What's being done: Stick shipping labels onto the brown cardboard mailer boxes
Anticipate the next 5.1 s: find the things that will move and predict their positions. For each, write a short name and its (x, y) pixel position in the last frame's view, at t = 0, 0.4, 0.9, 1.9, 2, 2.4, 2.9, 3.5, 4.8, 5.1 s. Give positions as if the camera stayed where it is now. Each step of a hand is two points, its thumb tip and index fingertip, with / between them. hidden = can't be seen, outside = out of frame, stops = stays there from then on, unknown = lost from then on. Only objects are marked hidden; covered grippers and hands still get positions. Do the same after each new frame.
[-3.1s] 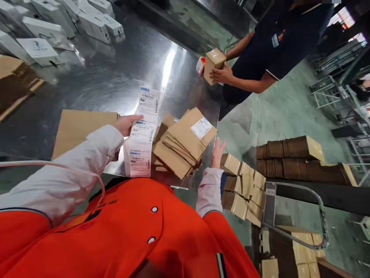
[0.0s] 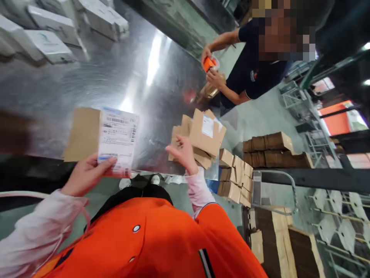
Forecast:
strip of white shipping labels: (117, 142) (102, 169) (93, 172) (83, 176) (72, 179) (65, 183) (106, 173) (108, 157) (94, 134) (115, 155)
flat brown mailer box: (87, 135) (87, 135) (91, 138) (87, 148) (90, 149) (83, 147) (83, 147) (83, 147) (195, 136) (210, 134)
left hand: (124, 161)/(120, 157) (100, 165)/(101, 165) (91, 165)/(97, 167) (84, 169)/(82, 172) (71, 173)/(70, 175) (65, 178)/(65, 176) (106, 166)/(105, 168) (110, 168)/(114, 166) (86, 146)/(85, 147) (108, 172)/(107, 170)
right hand: (165, 147)/(171, 135) (101, 167)/(102, 162) (113, 124)/(116, 118) (112, 134)/(116, 131) (117, 137)/(120, 134) (100, 169)/(102, 174) (103, 161)/(105, 162) (107, 125)/(110, 125) unknown

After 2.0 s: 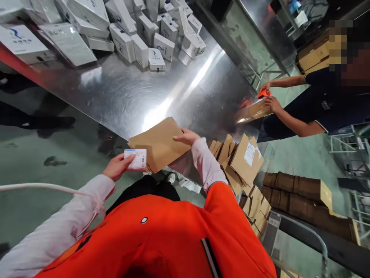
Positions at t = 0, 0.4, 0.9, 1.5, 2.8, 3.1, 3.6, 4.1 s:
strip of white shipping labels: (135, 159) (136, 163) (158, 164) (160, 149) (169, 134) (173, 154) (159, 168) (161, 156)
flat brown mailer box: (160, 144) (159, 141) (159, 141) (159, 141) (236, 158) (250, 161) stops
left hand: (138, 155)/(134, 155) (139, 160)/(135, 157) (160, 158)/(157, 159) (163, 161)/(162, 159) (164, 143)/(159, 141) (169, 168)/(162, 163) (164, 165)/(159, 166) (164, 162)/(162, 159)
right hand: (173, 137)/(174, 134) (153, 158)/(152, 162) (158, 153)/(158, 154) (166, 123)/(168, 124) unknown

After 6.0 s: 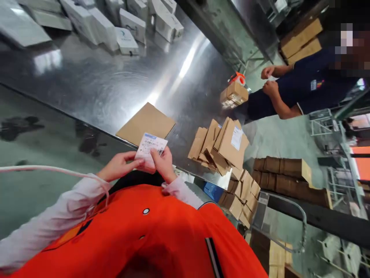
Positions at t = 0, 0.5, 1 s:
strip of white shipping labels: (150, 151) (138, 150) (145, 136)
left hand: (148, 158)/(144, 156) (140, 144)/(136, 150) (141, 147)/(140, 146)
right hand: (147, 149)/(151, 144) (143, 141)/(142, 142) (162, 116)/(163, 118)

